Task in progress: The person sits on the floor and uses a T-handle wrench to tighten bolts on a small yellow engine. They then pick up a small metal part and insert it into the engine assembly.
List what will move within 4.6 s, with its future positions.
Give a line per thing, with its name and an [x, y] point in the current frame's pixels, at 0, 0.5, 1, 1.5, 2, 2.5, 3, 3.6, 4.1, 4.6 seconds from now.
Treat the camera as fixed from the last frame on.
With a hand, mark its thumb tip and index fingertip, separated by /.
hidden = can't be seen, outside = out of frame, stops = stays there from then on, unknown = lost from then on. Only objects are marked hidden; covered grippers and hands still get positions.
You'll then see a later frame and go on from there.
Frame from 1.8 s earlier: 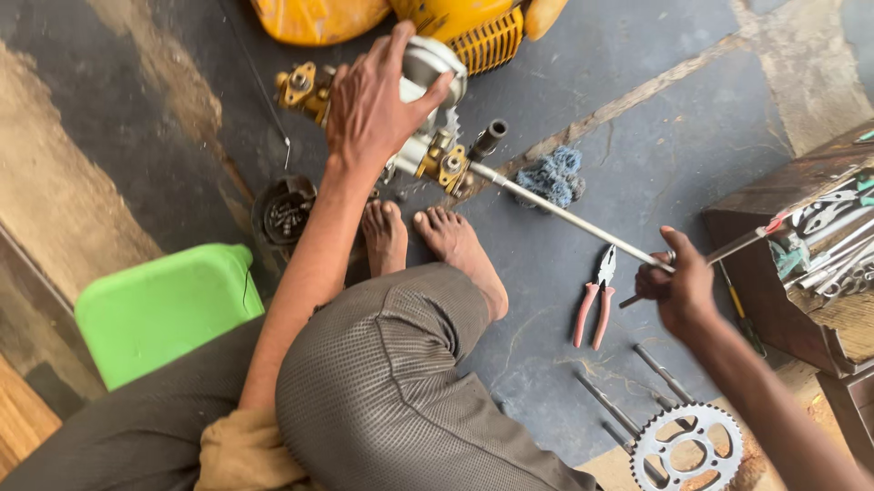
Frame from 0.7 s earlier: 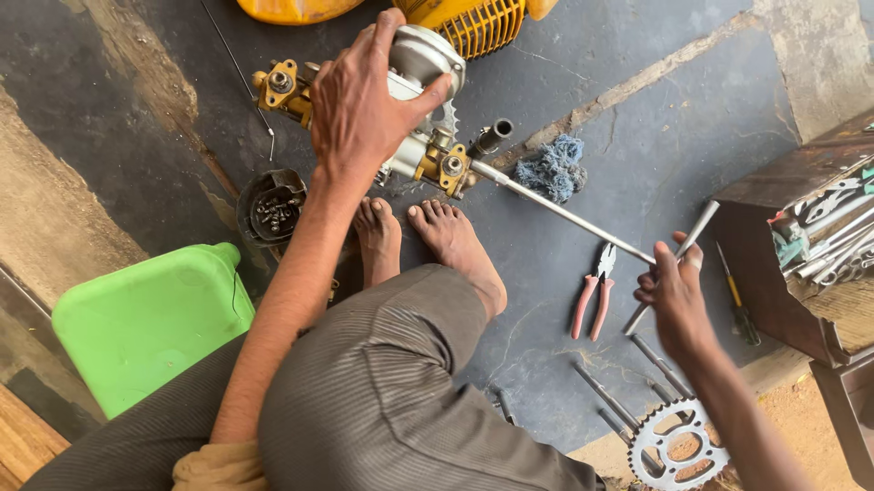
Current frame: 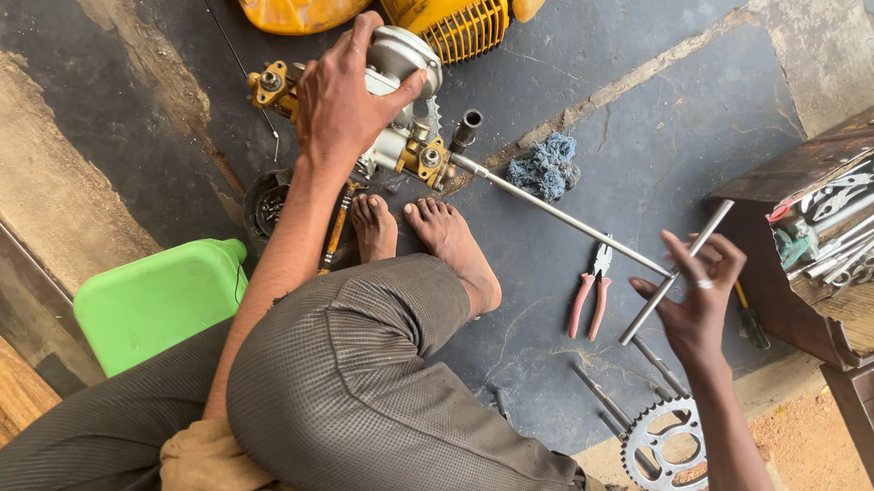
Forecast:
T-handle socket wrench: [574, 222] [572, 216] [568, 206] [564, 218] [552, 227] [540, 245] [528, 275] [525, 265] [525, 268] [524, 259]
silver and brass pump assembly: [377, 116] [382, 108] [382, 102] [383, 85] [377, 89] [383, 92] [383, 109] [372, 115] [369, 120] [365, 114]
left hand: [422, 79]/[375, 23] [426, 76]/[381, 14] [419, 75]/[379, 28] [418, 64]/[378, 32] [412, 73]/[375, 30] [425, 72]/[391, 10] [429, 83]/[396, 27] [417, 85]/[375, 36] [417, 88]/[374, 36] [411, 88]/[363, 45]
right hand: [637, 282]/[668, 240] [655, 225]/[662, 256] [653, 204]/[660, 241] [634, 222]/[647, 251] [616, 246]/[634, 261] [615, 297]/[595, 307] [594, 336]/[582, 330] [589, 320]/[586, 306] [600, 299]/[594, 319] [600, 302]/[619, 310]

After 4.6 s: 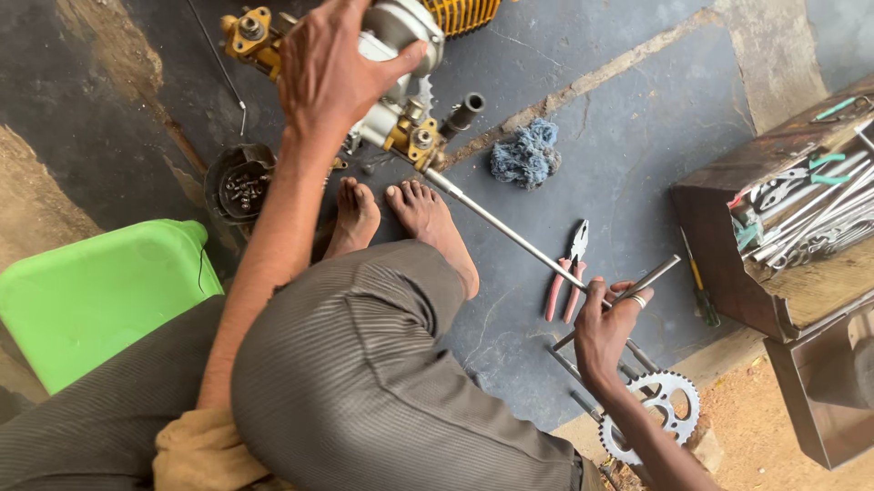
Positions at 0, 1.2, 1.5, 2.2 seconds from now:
right hand: [595, 282]/[612, 290] [605, 286]/[607, 305] [591, 277]/[602, 291] [583, 265]/[597, 276]

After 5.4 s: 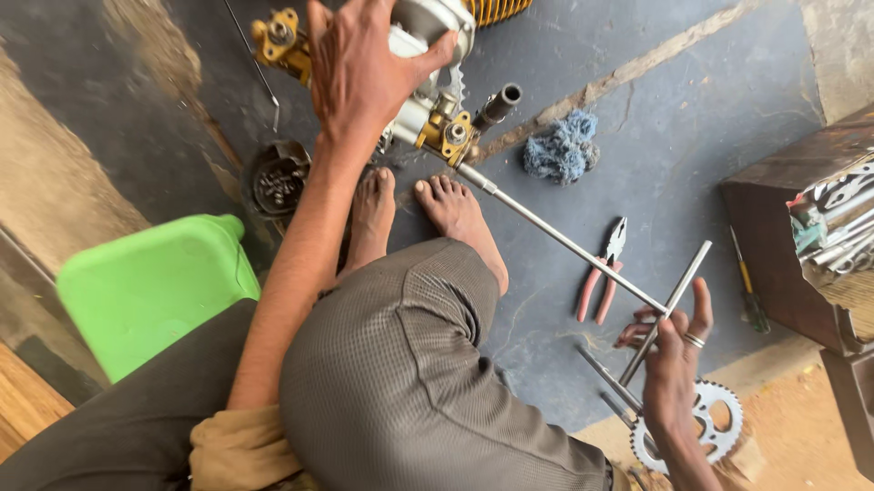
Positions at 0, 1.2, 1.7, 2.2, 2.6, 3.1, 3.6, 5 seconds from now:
T-handle socket wrench: [563, 240] [555, 228] [555, 237] [558, 237] [547, 265] [571, 229] [572, 213] [574, 216]
silver and brass pump assembly: hidden hidden [396, 68] [399, 78] [403, 86] stops
right hand: [663, 325]/[677, 286] [646, 261]/[647, 295] [637, 273]/[652, 307] [623, 279]/[643, 294] [615, 320]/[598, 332] [641, 290]/[619, 289] [649, 270]/[637, 260] [650, 288]/[645, 281]

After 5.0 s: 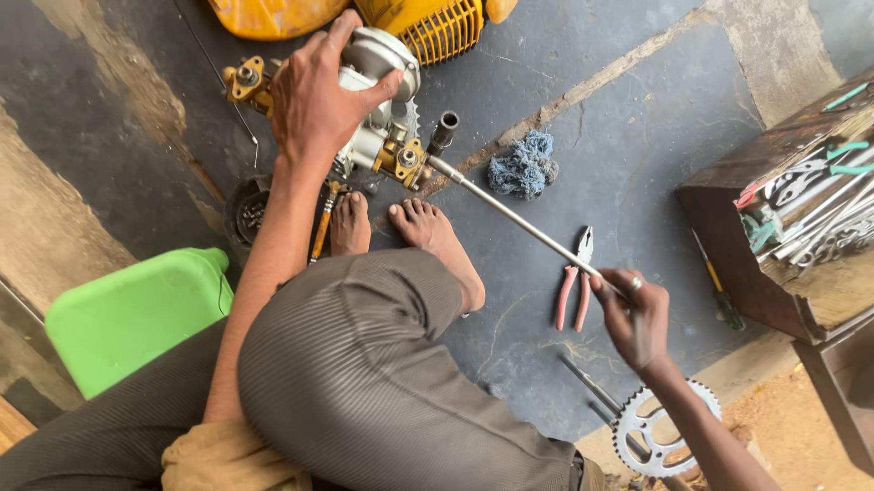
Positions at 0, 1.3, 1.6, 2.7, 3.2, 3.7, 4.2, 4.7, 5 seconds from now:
T-handle socket wrench: [523, 222] [501, 260] [508, 252] [536, 205] [547, 208] [541, 216] [531, 223] stops
orange hose with brass fittings: [322, 229] [322, 229] [322, 229] [322, 229] [322, 229] [322, 229] [320, 233] [325, 242] [295, 239]
left hand: [399, 81]/[352, 17] [399, 83]/[352, 18] [400, 82]/[352, 28] [428, 69]/outside [395, 197]/[453, 140] [264, 232]/[315, 195] [363, 263]/[363, 231] [370, 240]/[356, 218] [381, 251]/[365, 226]
right hand: [595, 282]/[593, 277] [578, 300]/[564, 325] [585, 286]/[573, 316] [494, 300]/[496, 286] [425, 255]/[401, 223] [414, 281]/[391, 234] [427, 274]/[396, 226] [429, 267]/[402, 226] [425, 281]/[403, 240]

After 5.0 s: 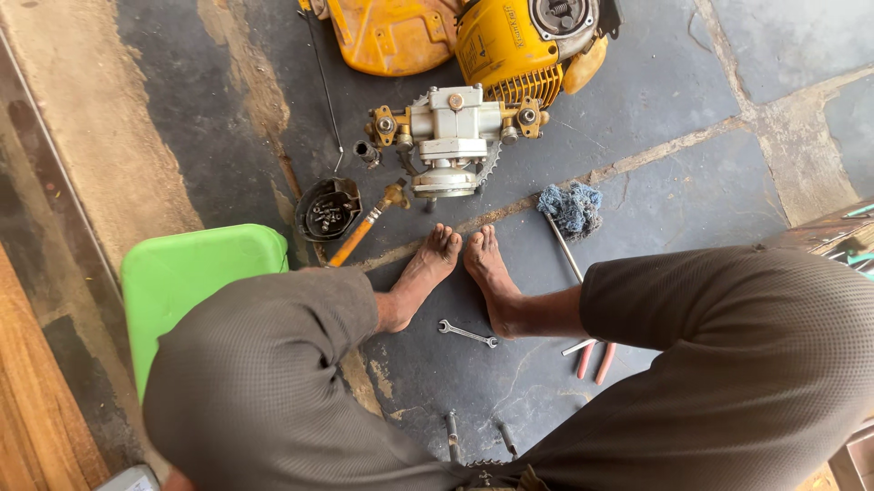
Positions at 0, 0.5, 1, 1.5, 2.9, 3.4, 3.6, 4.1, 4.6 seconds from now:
orange hose with brass fittings: [351, 241] [344, 136] [453, 83] [459, 123] [456, 125] [453, 124] [453, 120] [450, 120] [448, 114]
left hand: [458, 243]/[439, 227] [246, 214]/[257, 174] [365, 91]/[378, 60] [376, 130]/[383, 103] [382, 114]/[384, 96] [379, 100]/[385, 94] [388, 93]/[391, 90] [335, 218]/[334, 211] [332, 209]/[321, 197]
right hand: [488, 279]/[475, 240] [712, 193]/[734, 92] [560, 92]/[555, 60] [523, 107]/[516, 87] [519, 117]/[507, 93] [524, 118]/[511, 91] [522, 116]/[509, 93] [509, 118]/[495, 83] [483, 187]/[457, 155]

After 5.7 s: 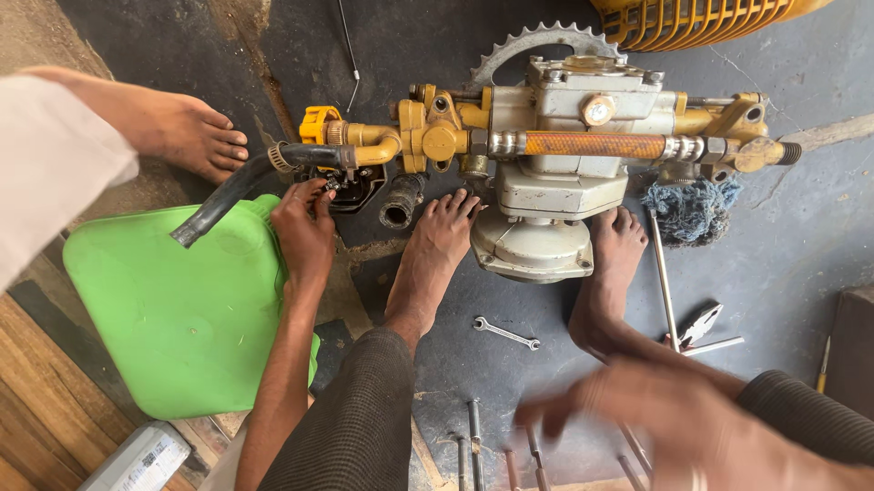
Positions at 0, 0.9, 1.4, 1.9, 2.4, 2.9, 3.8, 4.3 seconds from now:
small metal bolts: [329, 187] [528, 342] hidden hidden hidden hidden hidden hidden
left hand: [328, 195]/[325, 182] [513, 362]/[535, 313] [379, 305]/[389, 283] [323, 200]/[326, 186] [329, 197]/[327, 192] [281, 182]/[291, 180] [284, 179]/[296, 180] [296, 180]/[304, 180]
right hand: [581, 485]/[536, 417] [547, 373]/[511, 304] [548, 367]/[520, 348] [560, 382]/[536, 368] [551, 383]/[533, 372] [556, 380]/[539, 367] [568, 416]/[535, 397] [591, 458]/[574, 435]

